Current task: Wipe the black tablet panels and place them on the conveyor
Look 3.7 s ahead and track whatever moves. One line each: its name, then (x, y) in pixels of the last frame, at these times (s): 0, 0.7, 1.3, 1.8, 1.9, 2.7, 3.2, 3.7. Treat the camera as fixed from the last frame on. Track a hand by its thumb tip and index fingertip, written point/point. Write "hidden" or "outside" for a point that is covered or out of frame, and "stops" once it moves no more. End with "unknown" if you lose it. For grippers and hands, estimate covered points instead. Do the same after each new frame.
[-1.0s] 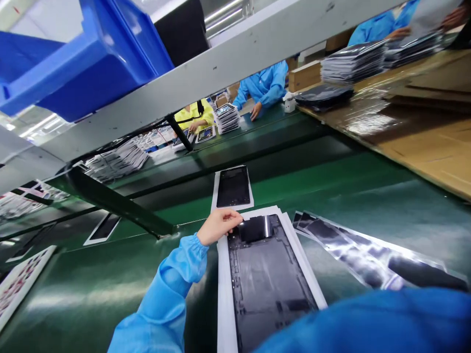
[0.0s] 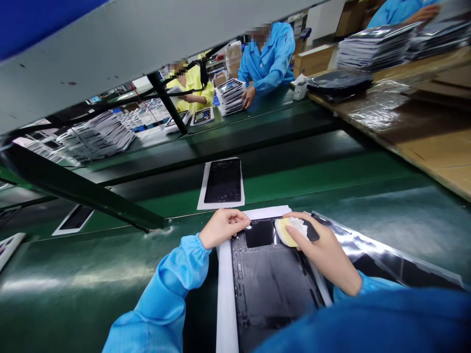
left hand: (249, 222)/(248, 225) (250, 222)/(249, 225) (250, 223)/(250, 225) (249, 227)/(251, 225) (249, 227)/(251, 225) (250, 227)/(251, 226) (247, 237)/(251, 235) (233, 244)/(253, 240)

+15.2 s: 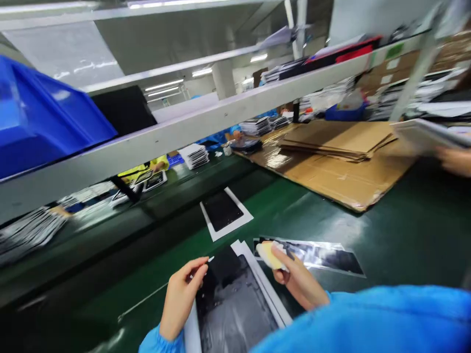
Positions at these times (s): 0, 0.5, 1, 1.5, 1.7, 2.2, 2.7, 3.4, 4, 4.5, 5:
yellow and white wiping pad: (272, 255) (254, 266) (242, 270) (241, 270) (241, 271) stops
glossy black film strip: hidden (215, 276) (212, 276) (210, 276) (211, 277) (210, 276) (210, 276) (207, 280) stops
right hand: (271, 247)/(263, 250) (247, 262)/(248, 255) (238, 265)/(237, 260) (236, 266)/(236, 262) (237, 267)/(236, 262) (237, 267)/(236, 263) (236, 269)/(236, 264) stops

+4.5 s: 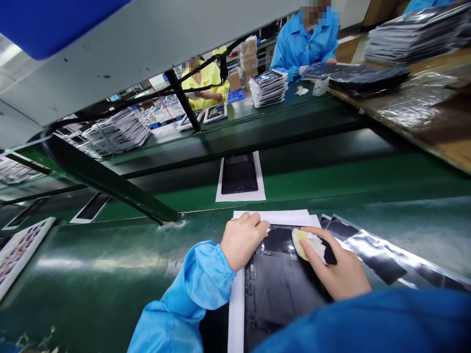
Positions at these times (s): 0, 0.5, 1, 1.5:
left hand: (263, 235)/(265, 230) (256, 247)/(269, 244) (257, 250)/(271, 252) (280, 261)/(290, 252)

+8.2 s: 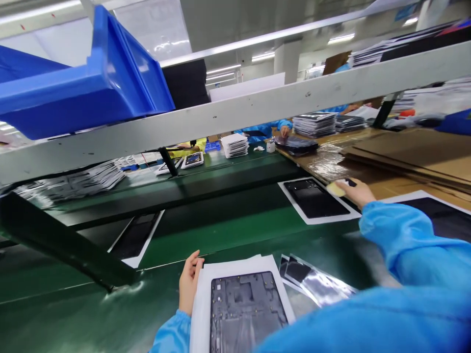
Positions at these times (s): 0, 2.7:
black tablet panel: (315, 198) (291, 211)
white backing sheet: (296, 208) (269, 217)
glossy black film strip: (303, 185) (281, 198)
left hand: (202, 258)/(199, 252) (255, 294)/(261, 291)

